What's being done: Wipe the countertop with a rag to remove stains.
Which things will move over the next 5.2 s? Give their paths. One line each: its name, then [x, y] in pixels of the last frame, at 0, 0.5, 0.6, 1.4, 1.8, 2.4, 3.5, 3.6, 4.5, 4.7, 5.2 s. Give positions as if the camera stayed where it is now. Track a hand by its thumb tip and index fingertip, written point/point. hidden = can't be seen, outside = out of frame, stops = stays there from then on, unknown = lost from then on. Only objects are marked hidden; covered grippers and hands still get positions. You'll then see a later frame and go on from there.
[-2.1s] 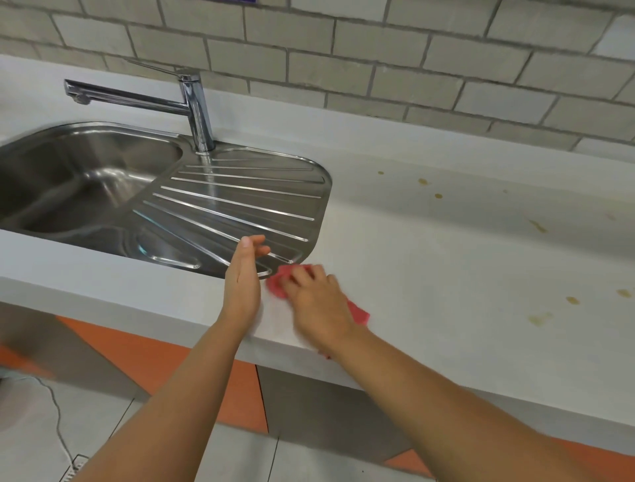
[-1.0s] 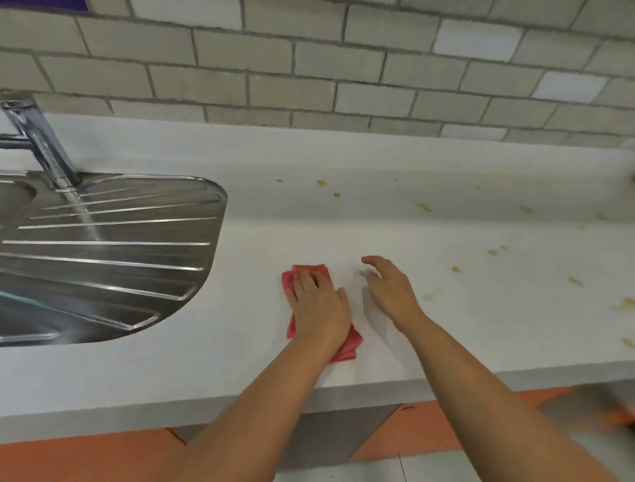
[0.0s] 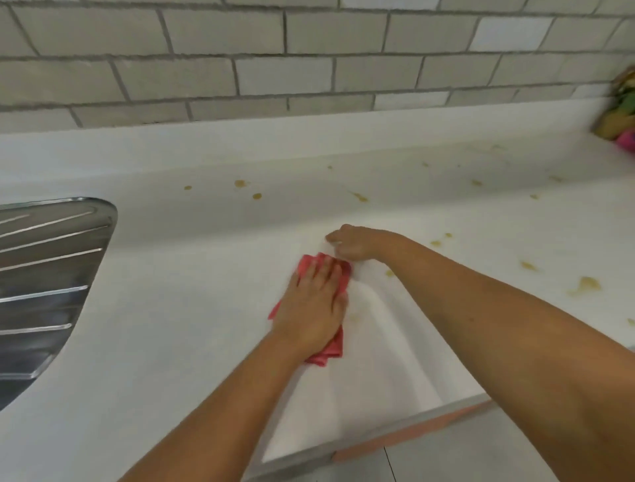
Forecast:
red cleaning rag: [317, 306] [328, 273] [382, 304] [283, 315] [170, 206] [201, 215] [265, 184] [309, 189] [423, 236] [438, 304] [435, 229]
left hand: [345, 282]/[341, 251] [354, 253]/[346, 232] [416, 281]/[411, 254] [301, 298]/[316, 264] [175, 189]/[170, 182] [204, 199]/[207, 192] [277, 172]/[267, 163] [322, 180]/[314, 166] [448, 235]/[437, 209] [471, 295]/[481, 271] [457, 220]/[440, 202]
right hand: [340, 245]/[328, 234] [387, 230]/[384, 224] [387, 227]/[383, 230] [335, 227]/[351, 213] [303, 236]/[332, 220] [304, 236]/[329, 214] [349, 242]/[372, 220] [362, 242]/[385, 220] [443, 291]/[473, 270] [534, 269]/[525, 270] outside

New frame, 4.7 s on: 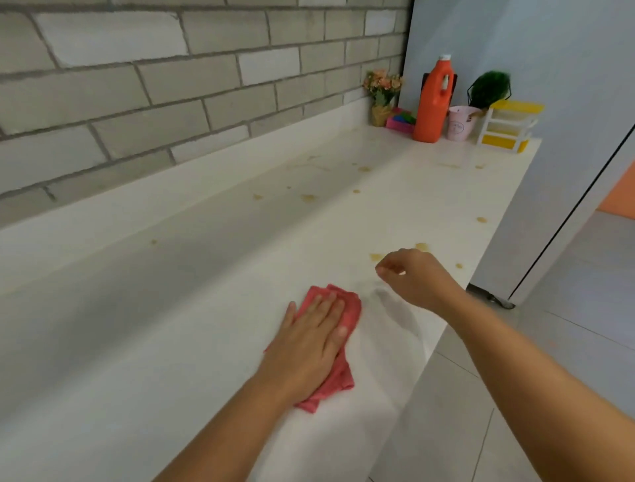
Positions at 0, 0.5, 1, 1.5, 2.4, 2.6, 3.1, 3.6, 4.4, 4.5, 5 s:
red cleaning rag: [322, 346] [292, 259] [334, 282] [448, 299] [303, 292] [312, 238] [214, 236] [132, 256] [37, 300] [18, 308] [256, 204]
left hand: [345, 322]/[343, 289] [305, 243]/[284, 232] [349, 263]/[327, 247] [458, 270]/[457, 254] [79, 283]/[91, 284] [72, 285]/[89, 288] [56, 287]/[72, 286] [55, 287]/[59, 284] outside/[11, 313] outside/[11, 310] [20, 300]/[48, 295]
right hand: [379, 266]/[374, 268] [457, 231]/[460, 253] [470, 227]/[469, 247] [470, 237]/[467, 225] [283, 289]/[284, 271] [290, 236]/[304, 217] [203, 237]/[203, 221] [113, 257]/[105, 245] [15, 318]/outside [1, 315]/outside [249, 203]/[245, 194]

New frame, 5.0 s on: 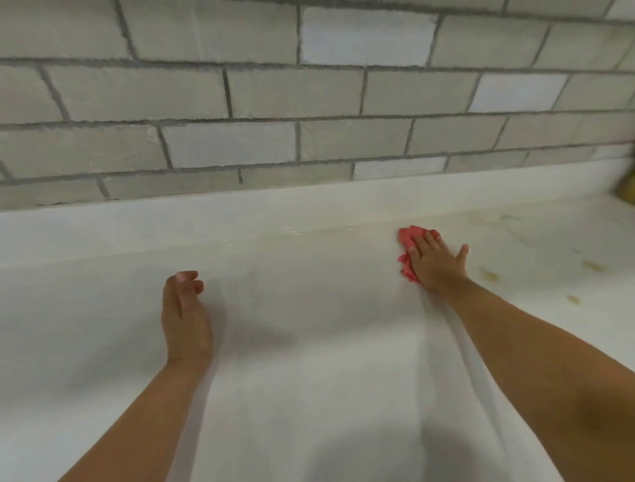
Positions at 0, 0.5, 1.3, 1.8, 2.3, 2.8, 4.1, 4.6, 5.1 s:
red cleaning rag: [420, 252] [428, 298] [452, 239] [496, 357] [496, 407] [554, 448] outside outside outside
left hand: [179, 275]/[201, 273] [378, 256]/[371, 248] [385, 264]/[372, 260] [394, 261]/[370, 279] [383, 264]/[368, 273] [459, 283]/[448, 280] [582, 382]/[542, 370] outside/[628, 363] outside
right hand: [413, 249]/[411, 235] [416, 287]/[414, 266] [440, 234]/[439, 221] [491, 342]/[467, 333] [489, 391]/[463, 378] [545, 429]/[523, 374] outside outside outside

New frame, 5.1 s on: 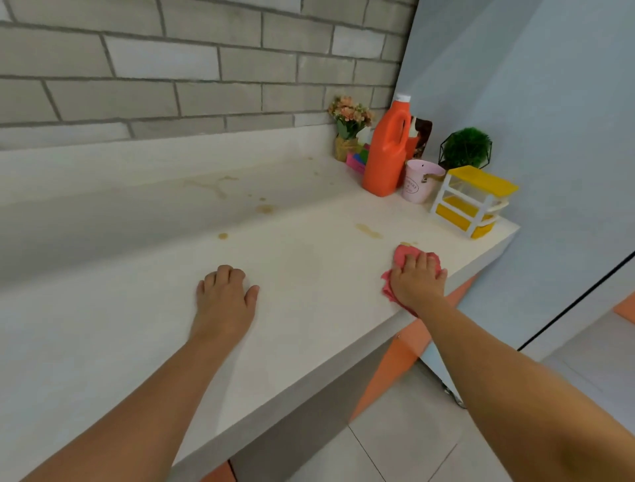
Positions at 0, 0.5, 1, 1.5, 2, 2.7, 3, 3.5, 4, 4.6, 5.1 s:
red cleaning rag: [410, 277] [415, 277] [384, 271] [386, 239] [379, 232] [330, 244] [354, 252] [291, 278] [250, 226] [232, 224] [271, 222]
left hand: [250, 283]/[239, 276] [275, 254]/[269, 253] [288, 239]/[285, 239] [291, 239]/[287, 242] [292, 239]/[287, 242] [292, 229]/[288, 238] [285, 229]/[286, 234] [178, 230]/[166, 233] [177, 229]/[166, 235] [172, 220]/[156, 218] [158, 213]/[151, 214]
right hand: [400, 265]/[413, 253] [406, 266]/[417, 255] [372, 256]/[362, 248] [382, 226]/[370, 226] [371, 221]/[372, 207] [321, 234]/[315, 221] [348, 244]/[334, 230] [280, 274]/[271, 264] [239, 219]/[239, 205] [220, 226]/[217, 203] [258, 222]/[258, 204]

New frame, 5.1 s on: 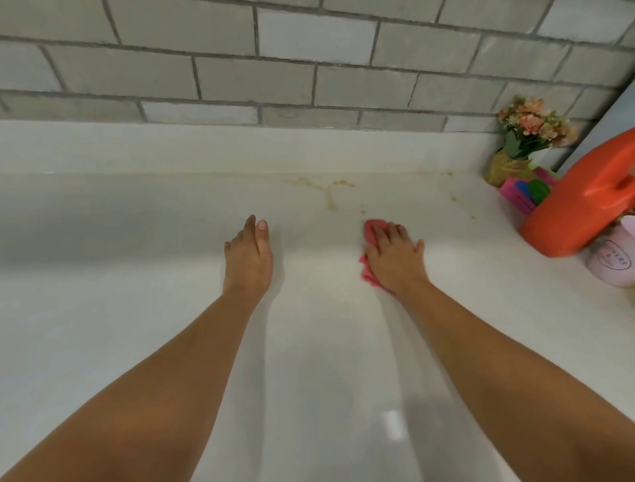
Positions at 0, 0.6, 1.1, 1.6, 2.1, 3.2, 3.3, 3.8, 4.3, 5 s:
red cleaning rag: [382, 254] [495, 301] [479, 246] [445, 208] [437, 184] [367, 235] [378, 218] [318, 229] [294, 194] [289, 229]
left hand: [258, 222]/[254, 216] [311, 231]/[300, 219] [379, 209]/[369, 202] [325, 190]/[323, 196] [329, 184]/[329, 192] [304, 173]/[306, 174] [303, 176]/[297, 179] [260, 210]/[248, 215] [267, 203]/[250, 212] [311, 218]/[289, 198]
right hand: [366, 251]/[372, 226] [493, 285]/[503, 273] [467, 234]/[488, 221] [440, 205]/[445, 187] [426, 180]/[442, 172] [359, 229]/[345, 216] [380, 209]/[365, 194] [310, 224]/[294, 209] [280, 190]/[286, 176] [342, 210]/[346, 189]

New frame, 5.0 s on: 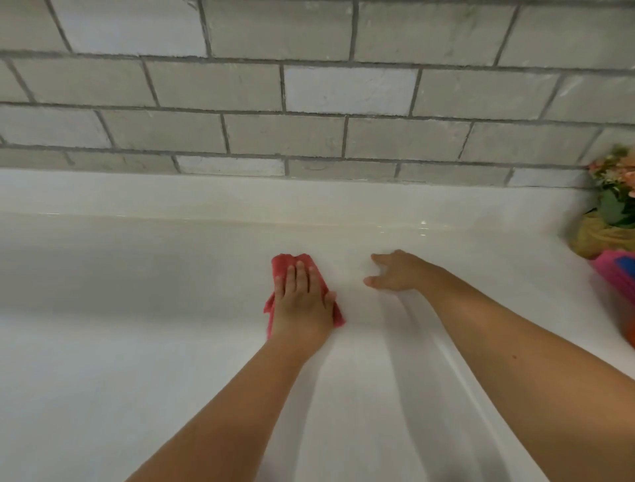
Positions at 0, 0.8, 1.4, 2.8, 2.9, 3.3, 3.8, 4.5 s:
red cleaning rag: [298, 296] [266, 382] [304, 361] [198, 239] [209, 236] [289, 240] [389, 245] [129, 260]
left hand: [324, 287]/[304, 259] [283, 380]/[279, 351] [331, 370]/[327, 312] [217, 238]/[204, 219] [231, 232]/[210, 219] [308, 235]/[289, 219] [408, 244]/[393, 224] [146, 257]/[137, 239]
right hand: [365, 277]/[374, 250] [362, 280]/[373, 254] [362, 280]/[373, 255] [305, 281]/[334, 248] [306, 280]/[334, 248] [338, 259]/[353, 242] [419, 284]/[444, 268] [312, 305]/[350, 277]

